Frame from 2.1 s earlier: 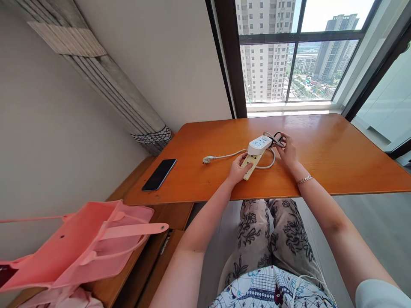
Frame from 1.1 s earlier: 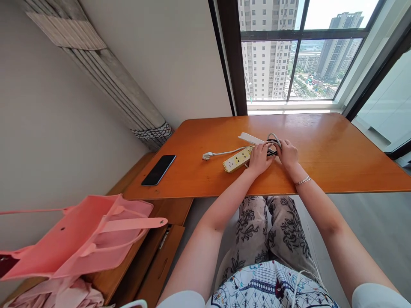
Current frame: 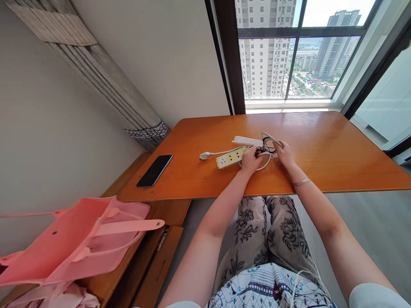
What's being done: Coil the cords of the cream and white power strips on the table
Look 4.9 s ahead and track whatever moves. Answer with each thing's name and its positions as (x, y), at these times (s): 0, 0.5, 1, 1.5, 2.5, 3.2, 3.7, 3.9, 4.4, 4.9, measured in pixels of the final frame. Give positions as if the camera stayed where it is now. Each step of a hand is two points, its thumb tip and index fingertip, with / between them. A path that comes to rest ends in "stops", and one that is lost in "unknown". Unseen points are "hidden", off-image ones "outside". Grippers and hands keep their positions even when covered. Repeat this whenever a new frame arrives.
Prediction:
cream power strip with black cord: (231, 158) (227, 160) (229, 161) (230, 162) (229, 161) (219, 160) stops
white power strip with white cord: (247, 141) (239, 142) (238, 149) (239, 149) (239, 143) (224, 144) (224, 145) (225, 144) (224, 145) (220, 147)
left hand: (267, 152)/(262, 154) (258, 147)/(254, 150) (268, 162)/(267, 163) (269, 163)/(266, 165) (266, 154)/(267, 150) (250, 153)/(254, 148) (249, 155)/(255, 151) (249, 155)/(255, 150) (248, 152)/(252, 148) (248, 147)/(250, 146)
right hand: (271, 140)/(271, 145) (267, 145)/(266, 145) (266, 148)/(267, 151) (265, 147)/(264, 153) (298, 137)/(299, 128) (303, 159)/(303, 154) (282, 190)/(277, 165) (284, 187)/(277, 175) (301, 153)/(298, 149) (291, 158)/(289, 157)

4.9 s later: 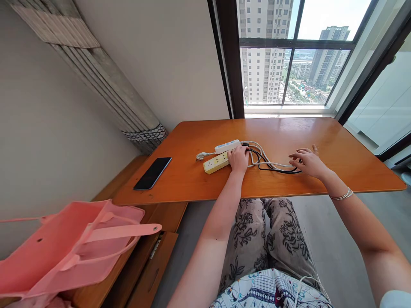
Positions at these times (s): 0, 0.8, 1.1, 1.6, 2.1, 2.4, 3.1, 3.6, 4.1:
cream power strip with black cord: (217, 163) (210, 161) (215, 159) (247, 163) (259, 171) (255, 169) (256, 177) (256, 176) (259, 198)
left hand: (248, 150)/(250, 149) (236, 143)/(236, 141) (243, 144)/(244, 143) (252, 130)/(250, 134) (253, 128)/(252, 135) (264, 142)/(263, 141) (270, 147)/(271, 138) (268, 144)/(273, 145) (261, 138)/(257, 158)
right hand: (290, 160)/(288, 160) (329, 131)/(326, 137) (349, 122)/(343, 129) (312, 148)/(306, 133) (278, 144)/(270, 138) (274, 148)/(266, 142) (265, 175)/(276, 159) (281, 159)/(275, 155) (271, 161)/(269, 145)

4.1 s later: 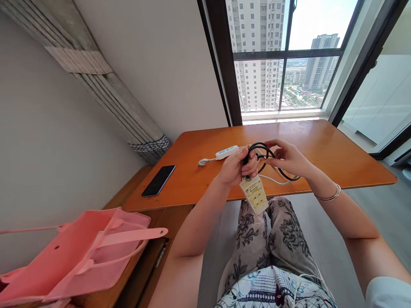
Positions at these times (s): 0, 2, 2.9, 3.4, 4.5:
cream power strip with black cord: (254, 194) (250, 200) (248, 201) (241, 182) (258, 211)
left hand: (252, 141)/(250, 159) (206, 143)/(221, 163) (203, 144)/(216, 167) (201, 142)/(213, 159) (242, 146)/(246, 168)

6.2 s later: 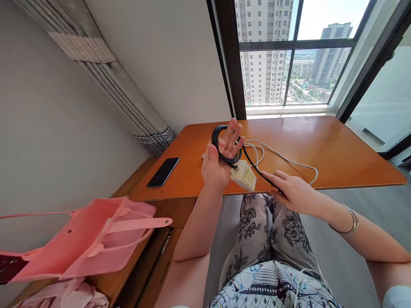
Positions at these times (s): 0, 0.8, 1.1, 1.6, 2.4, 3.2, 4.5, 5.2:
cream power strip with black cord: (243, 175) (259, 206) (267, 211) (262, 204) (282, 202) (271, 158) (274, 159) (297, 128)
right hand: (272, 191)/(259, 172) (259, 178)/(253, 173) (265, 141)/(263, 137) (266, 143)/(262, 146) (266, 188)/(262, 178) (270, 155)/(270, 150) (276, 152)/(276, 152) (301, 124)/(303, 126)

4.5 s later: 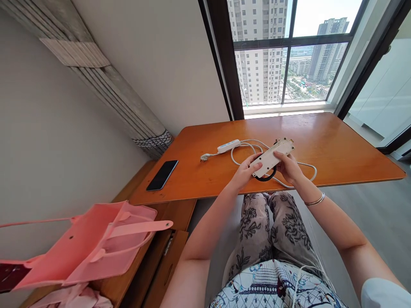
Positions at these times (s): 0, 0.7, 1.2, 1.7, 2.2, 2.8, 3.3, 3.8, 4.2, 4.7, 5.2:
cream power strip with black cord: (272, 158) (294, 125) (308, 127) stops
left hand: (263, 163)/(263, 155) (252, 151)/(252, 152) (253, 161)/(255, 159) (254, 163)/(256, 161) (254, 164)/(255, 162) (254, 164)/(256, 162) (254, 164)/(256, 163) (253, 163)/(256, 163) (254, 166)/(255, 162) (255, 166)/(256, 160) (221, 155)/(222, 148)
right hand: (273, 151)/(274, 150) (298, 122)/(301, 123) (313, 125)/(314, 125) (309, 123)/(311, 124) (307, 126)/(319, 124) (312, 130)/(321, 126) (298, 136)/(297, 136) (302, 135)/(301, 136) (292, 152)/(291, 153) (272, 192)/(269, 178) (294, 181)/(287, 181)

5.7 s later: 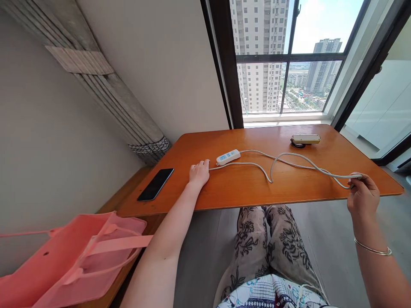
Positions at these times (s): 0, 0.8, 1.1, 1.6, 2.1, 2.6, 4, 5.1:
white power strip with white cord: (228, 157) (228, 157) (228, 157) (228, 157) (231, 156) (231, 155) (250, 182) (246, 200)
left hand: (206, 171)/(210, 163) (225, 170)/(225, 174) (237, 192)/(239, 198) (263, 183)/(261, 187) (233, 161)/(229, 151) unknown
right hand: (351, 178)/(351, 177) (292, 178)/(288, 166) (264, 179)/(273, 152) (273, 173)/(270, 167) (313, 164)/(307, 156) (304, 173)/(294, 175) (275, 164)/(271, 154) (262, 161)/(259, 149)

